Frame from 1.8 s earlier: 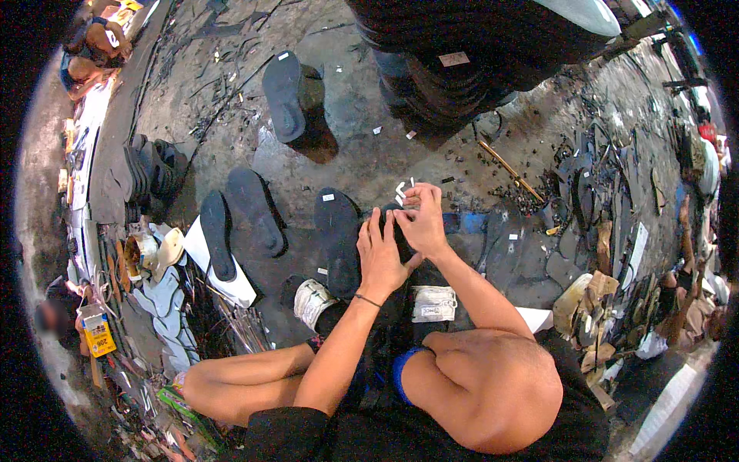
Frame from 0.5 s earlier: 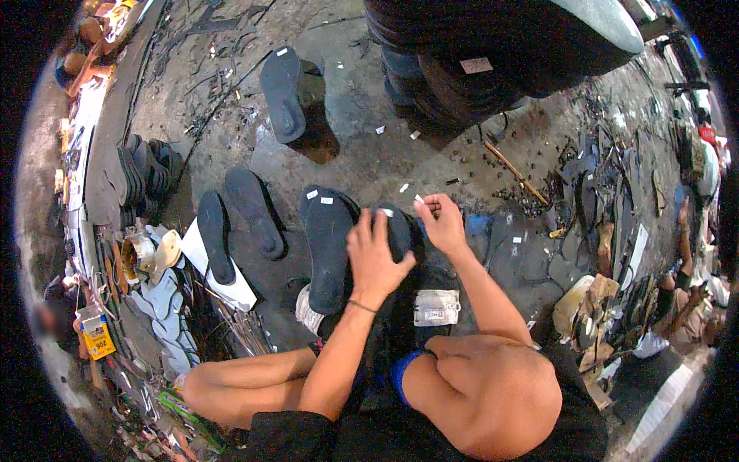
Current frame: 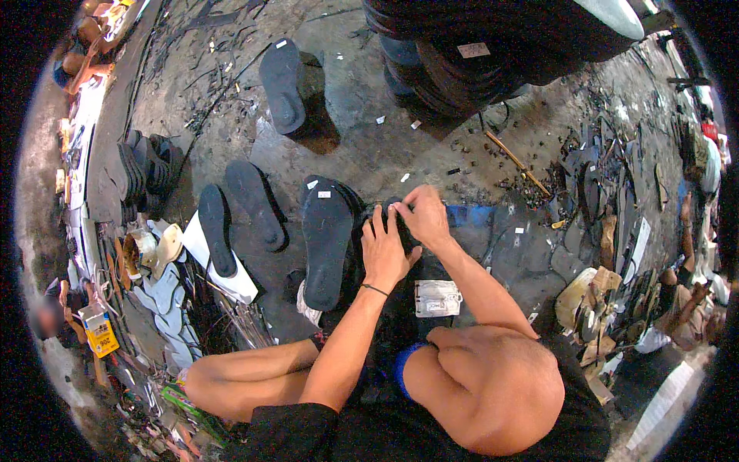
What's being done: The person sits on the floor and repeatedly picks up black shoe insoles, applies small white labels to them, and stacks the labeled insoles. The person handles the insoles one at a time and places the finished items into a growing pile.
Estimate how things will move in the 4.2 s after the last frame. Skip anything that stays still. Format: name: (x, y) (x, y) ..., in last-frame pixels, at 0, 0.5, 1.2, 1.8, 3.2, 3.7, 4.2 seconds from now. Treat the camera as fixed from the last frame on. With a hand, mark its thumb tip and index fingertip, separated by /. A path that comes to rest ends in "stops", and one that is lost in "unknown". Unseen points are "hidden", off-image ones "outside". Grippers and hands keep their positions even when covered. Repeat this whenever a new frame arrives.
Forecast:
stack of black insoles: (327, 243) (321, 219) (318, 197) (313, 156) (320, 75) stops
stack of black insoles: (255, 204) (255, 204) (255, 204) (255, 204) (305, 207) (367, 172) (391, 231)
white label sheet: (546, 336) (546, 336) (546, 336) (546, 336) (546, 336) (546, 336) (513, 360)
left hand: (418, 250)/(395, 208) (322, 225)/(316, 227) (338, 205)/(288, 161) (322, 198)/(316, 188) (322, 258)/(323, 242) (359, 212)/(348, 198) (389, 254)/(356, 215)
right hand: (399, 205)/(412, 199) (332, 249)/(363, 212) (377, 200)/(363, 156) (341, 187)/(355, 166) (336, 217)/(343, 201) (387, 226)/(409, 170) (498, 320)/(515, 302)

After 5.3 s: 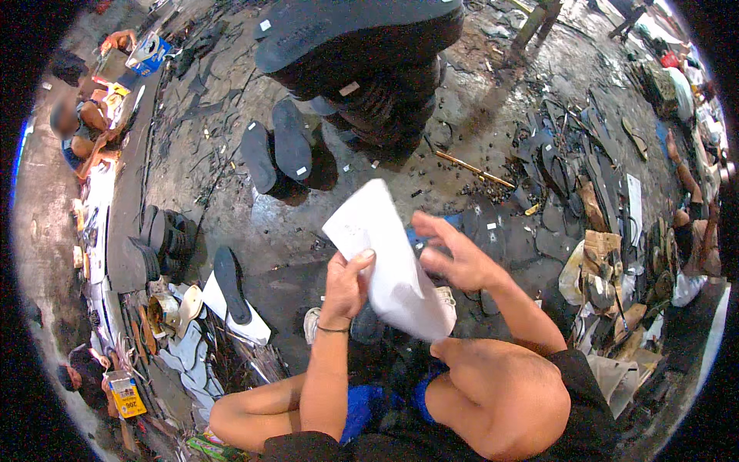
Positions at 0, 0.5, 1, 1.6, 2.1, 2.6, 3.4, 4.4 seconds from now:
white label sheet: (387, 260) (405, 225) (354, 273) (371, 254) (375, 250) (370, 250) (384, 253) (500, 285)
left hand: (368, 250)/(371, 235) (406, 296)/(407, 255) (393, 272)/(392, 262) (387, 257)/(379, 242) (408, 264)/(397, 250) (405, 267)/(400, 252) (417, 256)/(404, 239) (429, 304)/(420, 290)
right hand: (417, 255)/(417, 217) (436, 221)/(432, 220) (404, 260)/(407, 254) (403, 254)/(404, 247) (418, 251)/(429, 230) (415, 254)/(419, 230) (416, 245)/(425, 218) (393, 239)/(399, 217)

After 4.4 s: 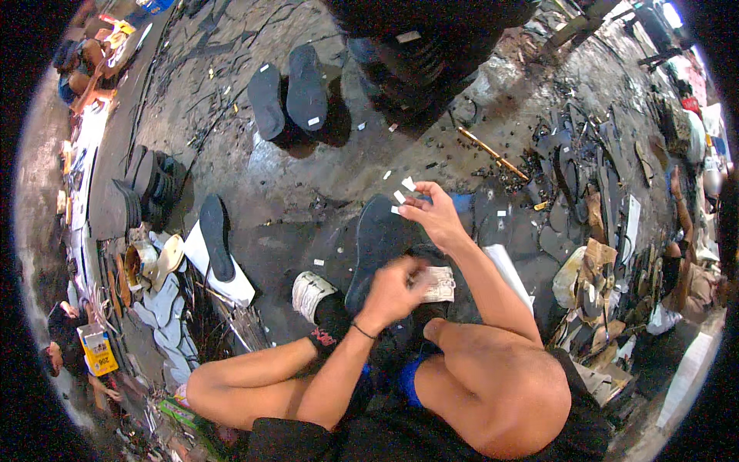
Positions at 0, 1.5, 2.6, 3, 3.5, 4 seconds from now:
white label sheet: (508, 275) (508, 275) (519, 269) (404, 211) (390, 209) (390, 215)
left hand: (431, 283)/(422, 267) (402, 245)/(376, 206) (400, 251)/(390, 224) (415, 232)/(414, 221) stops
right hand: (402, 209)/(411, 186) (396, 198)/(409, 194) (511, 252)/(515, 248) (440, 220)/(445, 213) (434, 235)/(437, 228) (431, 231)/(437, 219)

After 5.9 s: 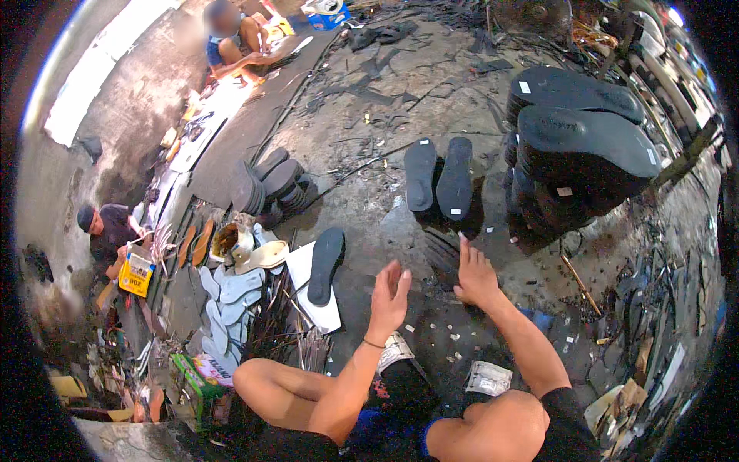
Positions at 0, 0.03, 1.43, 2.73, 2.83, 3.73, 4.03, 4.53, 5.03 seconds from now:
stack of black insoles: (445, 256) (445, 255) (430, 164) stops
stack of black insoles: (326, 266) (326, 266) (326, 266) (440, 305) (445, 298) (478, 341) (483, 345) (488, 346) (488, 354)
left hand: (410, 275)/(399, 263) (409, 269)/(393, 251) (379, 217)/(351, 204) (386, 290)/(400, 263) (424, 301)/(434, 272) (472, 339)/(455, 303) (494, 340)/(478, 302) (489, 338)/(480, 302) (423, 276)/(417, 254)
right hand: (448, 287)/(460, 237) (455, 283)/(465, 234) (466, 300)/(490, 274) (477, 270)/(478, 245) (451, 296)/(455, 268) (500, 313)/(499, 317) (485, 306)/(488, 308) (510, 297)/(517, 298) (528, 432)/(540, 429)

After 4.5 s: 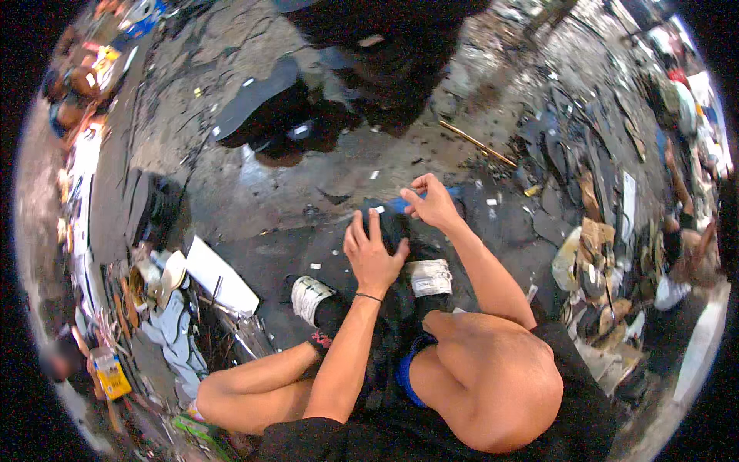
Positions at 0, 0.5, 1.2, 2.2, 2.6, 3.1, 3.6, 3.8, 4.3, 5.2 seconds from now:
white label sheet: hidden (480, 342) (436, 183) (343, 204) (327, 217) (317, 227) (331, 228) (335, 226) (352, 223) (364, 213)
left hand: (403, 242)/(372, 211) (307, 213)/(291, 196) (434, 236)/(455, 230) (380, 222)/(377, 211) (356, 230)/(352, 216) (367, 228)/(360, 219) (375, 232)/(363, 217) (377, 237)/(369, 218) (372, 229)/(363, 218) (396, 228)/(386, 212)
right hand: (402, 191)/(412, 188) (507, 313)/(518, 305) (450, 232)/(447, 215) (378, 221)/(371, 227) (381, 221)/(383, 213) (385, 218)/(389, 211) (379, 219)/(384, 193) (381, 218)/(387, 193) (386, 216)/(393, 189) (399, 211)/(400, 182)

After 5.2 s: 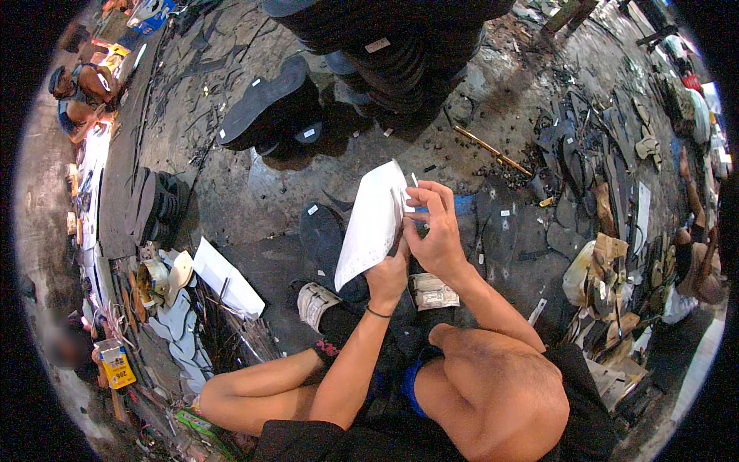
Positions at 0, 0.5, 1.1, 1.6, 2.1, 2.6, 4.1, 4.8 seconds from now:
stack of black insoles: (396, 295) (396, 295) (396, 295) (396, 295) (396, 295) (396, 295) (301, 190) (281, 214)
white label sheet: (373, 223) (509, 276) (509, 276) (509, 276) (509, 276) (509, 276) hidden hidden
left hand: (406, 238)/(396, 221) (457, 303)/(460, 288) (366, 242)/(327, 215) (380, 243)/(349, 215) (398, 242)/(372, 212) (403, 262)/(377, 228) (247, 204)/(228, 191) (294, 234)/(280, 214)
right hand: (410, 222)/(411, 192) (407, 205)/(414, 178) (404, 207)/(414, 186) (402, 201)/(411, 186) (398, 201)/(408, 196) (385, 224)/(393, 221) (341, 210)/(335, 167) (309, 239)/(312, 191)

